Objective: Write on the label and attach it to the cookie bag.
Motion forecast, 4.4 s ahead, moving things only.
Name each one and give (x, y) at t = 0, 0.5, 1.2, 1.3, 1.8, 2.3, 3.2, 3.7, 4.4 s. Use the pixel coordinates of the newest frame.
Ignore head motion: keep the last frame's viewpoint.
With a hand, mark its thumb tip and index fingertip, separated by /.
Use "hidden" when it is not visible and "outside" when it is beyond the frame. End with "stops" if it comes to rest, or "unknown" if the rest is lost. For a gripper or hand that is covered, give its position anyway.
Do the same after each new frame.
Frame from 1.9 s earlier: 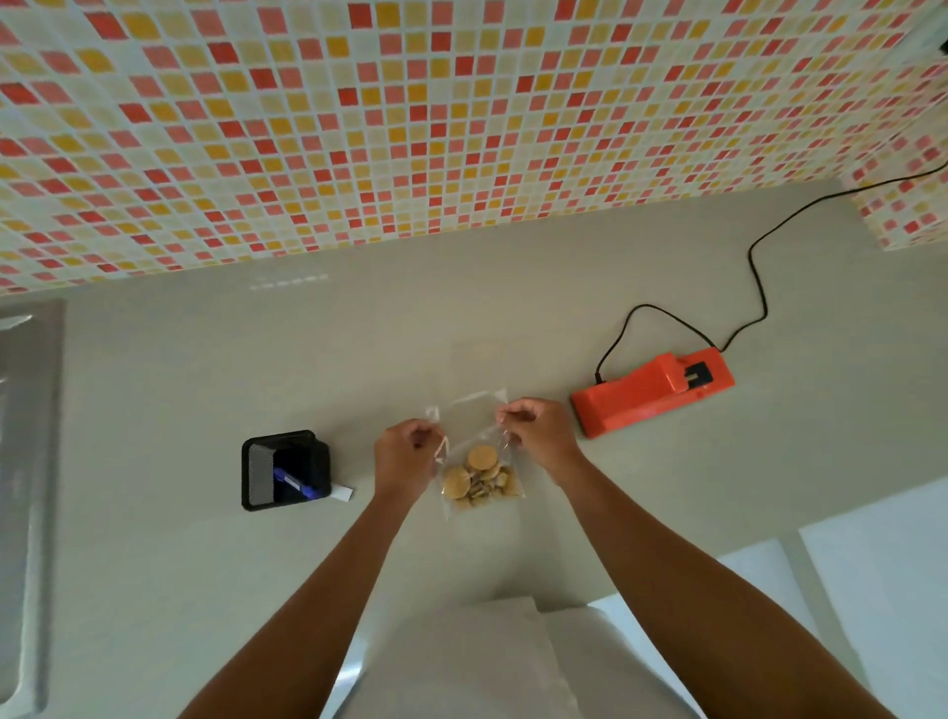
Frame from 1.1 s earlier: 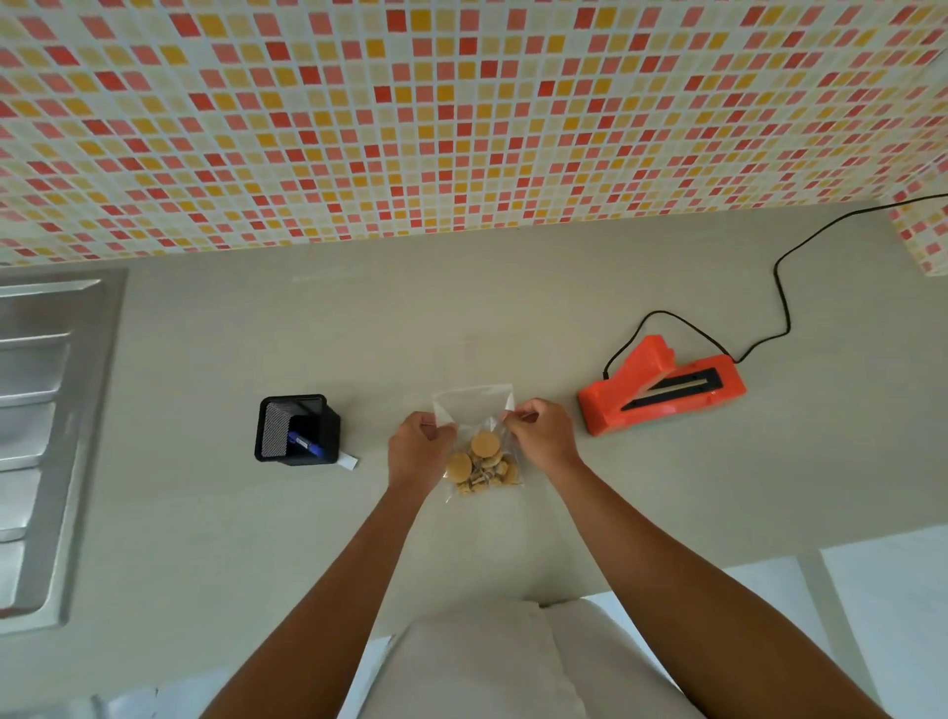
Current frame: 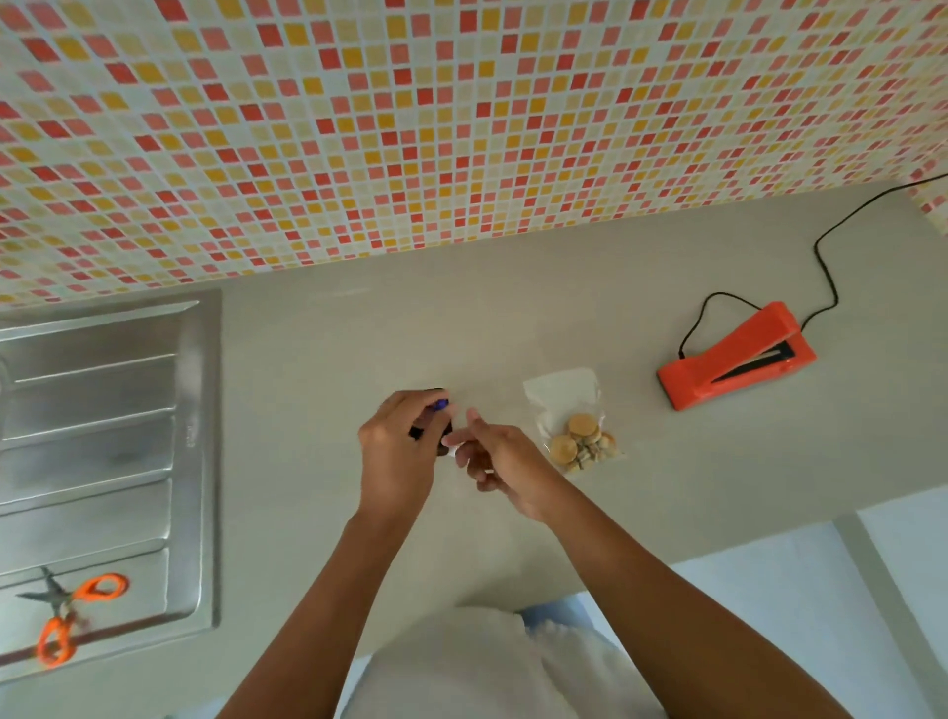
blue marker pen: (436, 408) (515, 387) (571, 402) (570, 397) (529, 432) (540, 426) (535, 413) (513, 431) (490, 442)
small blue marker cap: hidden hidden (431, 461) (421, 476) (411, 489) (412, 488) hidden hidden hidden
left hand: (442, 410)/(445, 400) (464, 401)/(458, 431) (423, 450)/(424, 493) (417, 474)/(414, 493) (406, 492)/(407, 495) (472, 476)/(469, 458) (444, 474)/(450, 463) (451, 459)/(455, 446) (451, 461)/(450, 459)
right hand: (468, 410)/(445, 445) (497, 372)/(483, 392) (560, 387)/(551, 406) (557, 384)/(545, 403) (512, 421)/(502, 439) (524, 414)/(513, 431) (522, 401)/(508, 410) (484, 414)/(477, 425) (458, 424)/(460, 449)

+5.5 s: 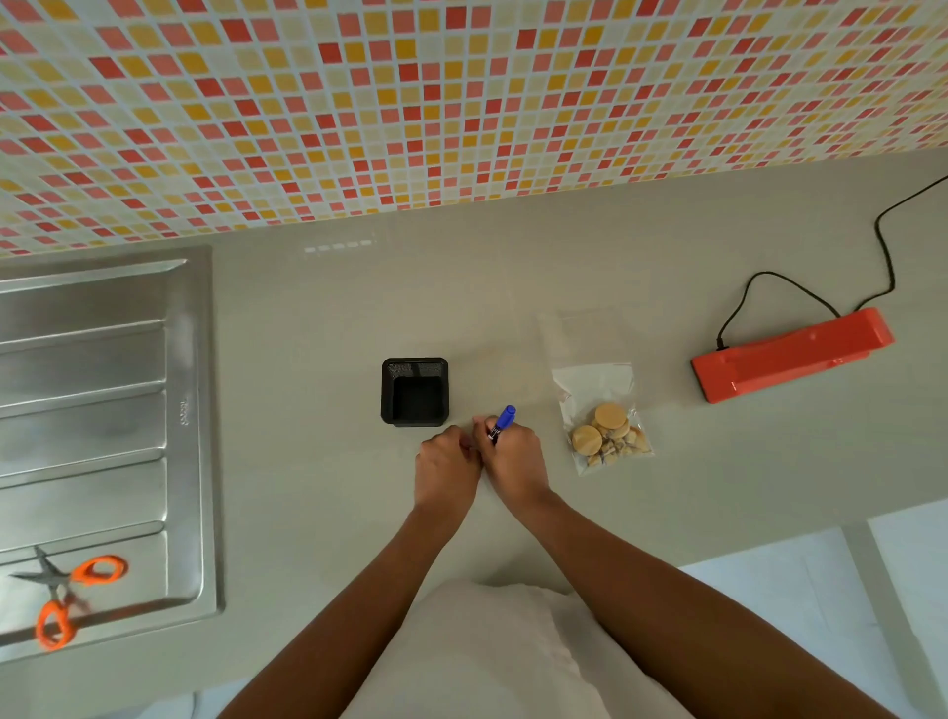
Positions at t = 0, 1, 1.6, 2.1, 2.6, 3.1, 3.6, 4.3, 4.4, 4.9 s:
blue marker pen: (499, 426) (503, 431) (506, 436) (500, 434) (500, 433) (502, 433) (501, 431) (509, 430) (512, 430) (520, 430)
right hand: (479, 421)/(489, 452) (483, 422)/(491, 451) (485, 424)/(495, 453) (476, 429)/(484, 457) (479, 428)/(486, 457) (484, 427)/(492, 457) (481, 429)/(489, 459) (489, 428)/(496, 461) (492, 427)/(499, 460) (496, 411)/(478, 434)

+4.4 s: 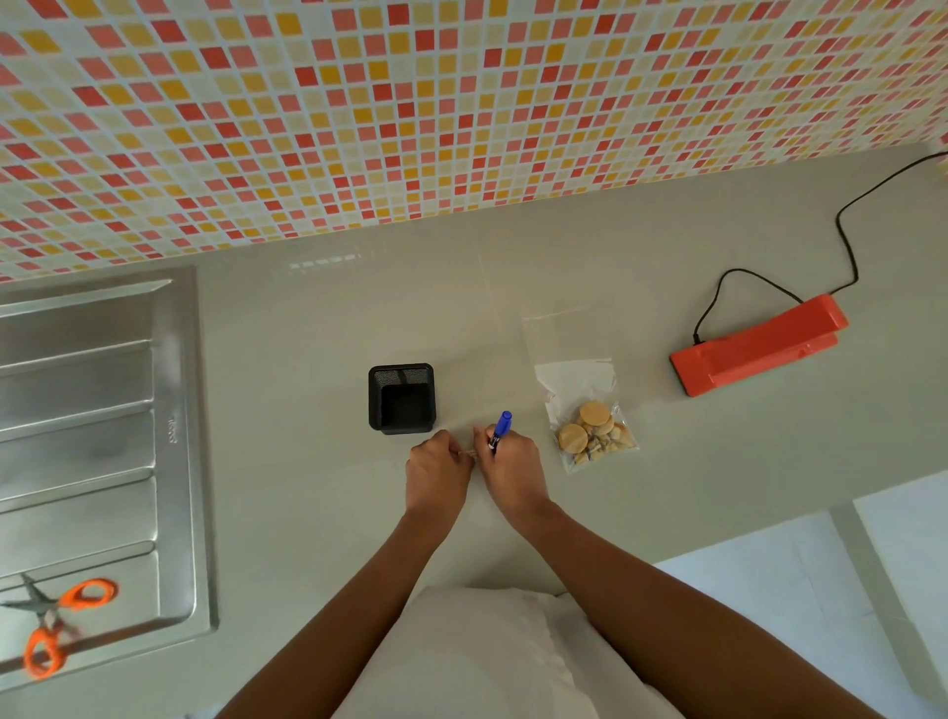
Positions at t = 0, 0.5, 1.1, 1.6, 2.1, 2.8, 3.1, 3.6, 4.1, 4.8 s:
blue marker pen: (499, 431) (504, 430) (496, 432) (491, 430) (484, 428) (484, 428) (490, 430) (480, 436) (338, 415) (330, 431)
small blue marker cap: hidden hidden (422, 436) (427, 433) (439, 449) (440, 448) hidden hidden hidden hidden
small white label: hidden (468, 453) (455, 460) stops
left hand: (465, 453)/(459, 456) (455, 448)/(453, 454) (425, 488)/(412, 467) (415, 470)/(418, 435) (432, 458)/(435, 452) (450, 448)/(452, 450) (449, 442)/(459, 453) (440, 433)/(448, 444) (331, 380)/(340, 384) (380, 403)/(365, 399)
right hand: (479, 429)/(488, 462) (482, 413)/(466, 437) (476, 416)/(462, 443) (485, 412)/(459, 443) (487, 409)/(462, 451) (485, 408)/(466, 452) (481, 419)/(465, 458) (467, 423)/(461, 447) (458, 464)/(445, 452) (465, 468)/(445, 450)

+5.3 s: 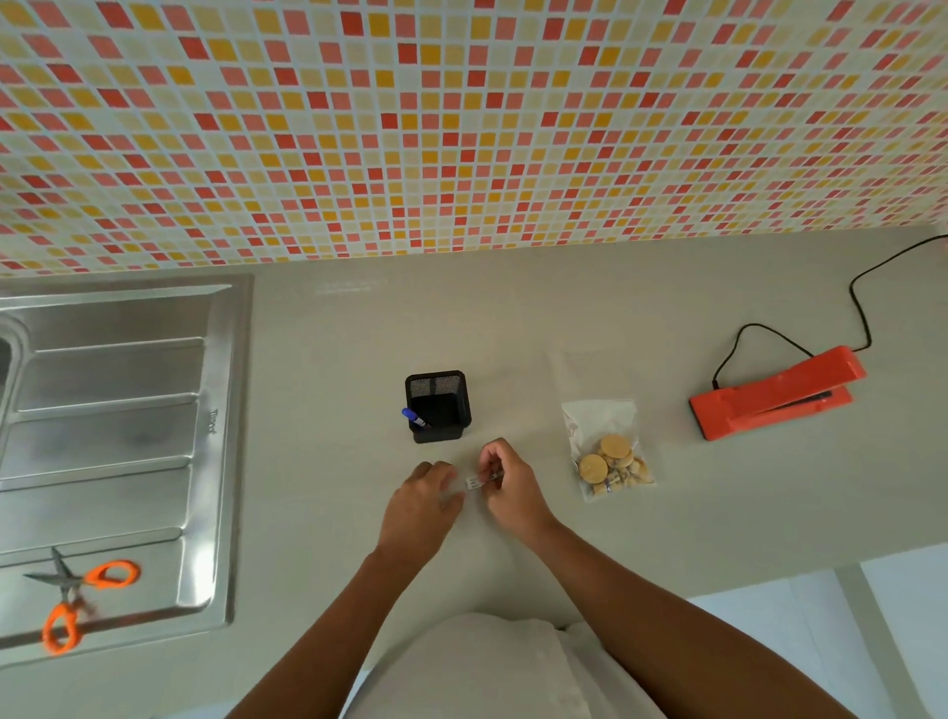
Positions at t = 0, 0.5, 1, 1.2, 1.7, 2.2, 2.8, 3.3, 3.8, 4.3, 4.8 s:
small white label: (474, 482) (475, 484) (480, 485) (481, 471) (511, 460) (515, 462) (518, 469) (524, 482) (522, 483) (566, 471) (627, 434)
left hand: (457, 495)/(452, 485) (466, 488)/(464, 481) (473, 500)/(470, 494) (471, 472)/(479, 477) (486, 455)/(498, 463) (492, 455)/(504, 469) (494, 458)/(506, 472) (496, 483)/(517, 496) (496, 479)/(520, 492) (555, 459)/(571, 474) (577, 452)/(587, 455)
right hand: (496, 485)/(482, 469) (493, 484)/(480, 464) (490, 487)/(476, 483) (483, 475)/(483, 472) (505, 462)/(505, 457) (511, 466)/(513, 463) (513, 469)/(511, 459) (516, 488)/(500, 475) (517, 484)/(508, 481) (576, 460)/(571, 465) (630, 430)/(626, 434)

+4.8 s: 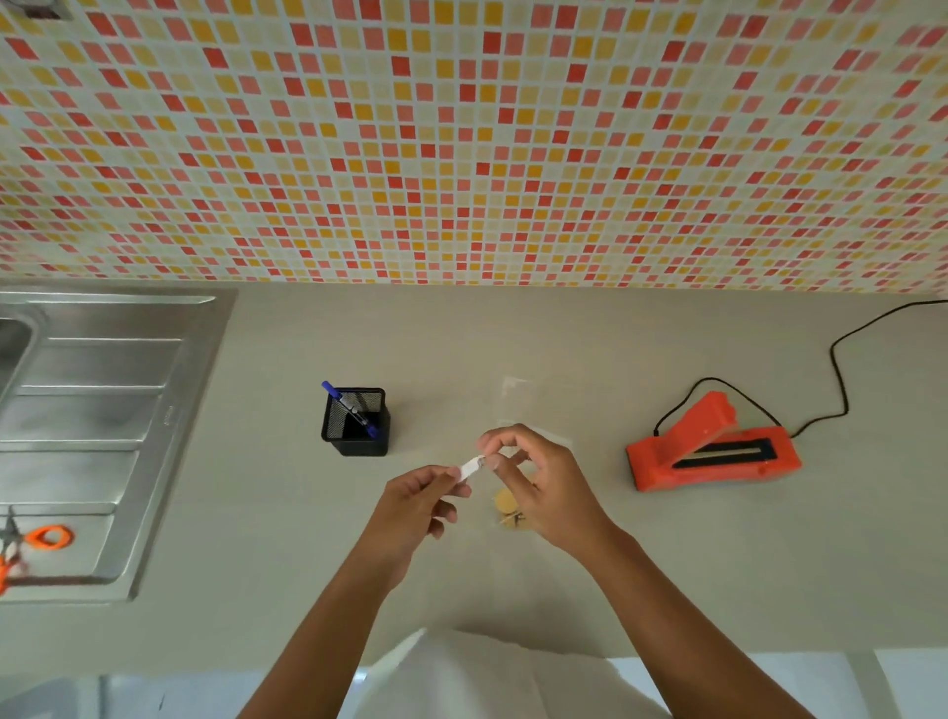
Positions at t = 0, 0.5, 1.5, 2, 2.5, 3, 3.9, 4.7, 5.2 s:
clear plastic bag of cookies: (511, 492) (511, 492) (529, 477) stops
small white label: (487, 457) (541, 456) (531, 460) stops
white label backing paper: (470, 468) (458, 488) (573, 391) (628, 344) stops
left hand: (455, 473)/(467, 478) (444, 485)/(453, 490) (503, 450)/(494, 443) (503, 475)/(514, 465) (508, 470)/(519, 451) (518, 450)/(521, 454) (522, 446)/(519, 454) stops
right hand: (493, 453)/(486, 456) (544, 456)/(540, 454) (544, 457)/(536, 443) (537, 453)/(533, 450) (531, 452)/(535, 441) (531, 449)/(534, 442) (537, 452)/(540, 447) stops

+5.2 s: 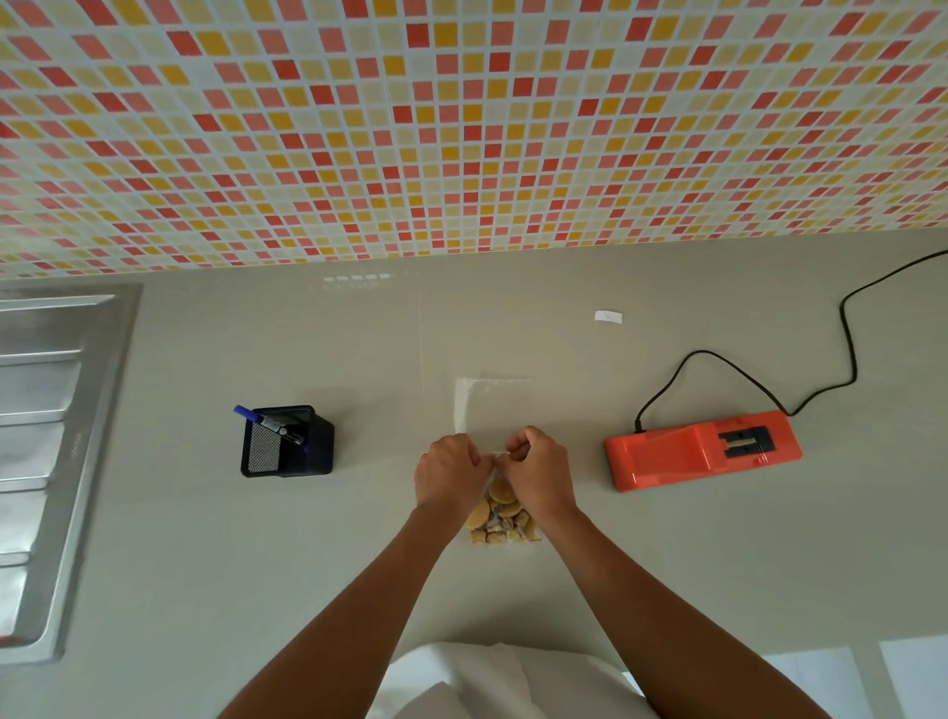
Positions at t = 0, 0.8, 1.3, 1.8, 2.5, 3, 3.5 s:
clear plastic bag of cookies: (499, 486) (499, 486) (499, 485) (477, 400) (476, 381) (481, 389) (481, 389)
small white label: (498, 457) (500, 457) (496, 461) (474, 375) (467, 359) (475, 360) (475, 360)
orange heat sealing machine: (702, 451) (702, 451) (702, 451) (702, 451) (702, 451) (701, 450) (678, 394)
left hand: (486, 454)/(474, 464) (478, 448)/(461, 461) (461, 487)/(451, 506) (432, 412)/(435, 414) (482, 431)/(478, 420) (649, 503)/(621, 450) (630, 440)/(607, 404)
right hand: (500, 460)/(508, 453) (520, 458)/(519, 451) (529, 497)/(534, 496) (507, 406)/(508, 404) (531, 453)/(538, 437) (745, 519)/(765, 488) (750, 452)/(762, 397)

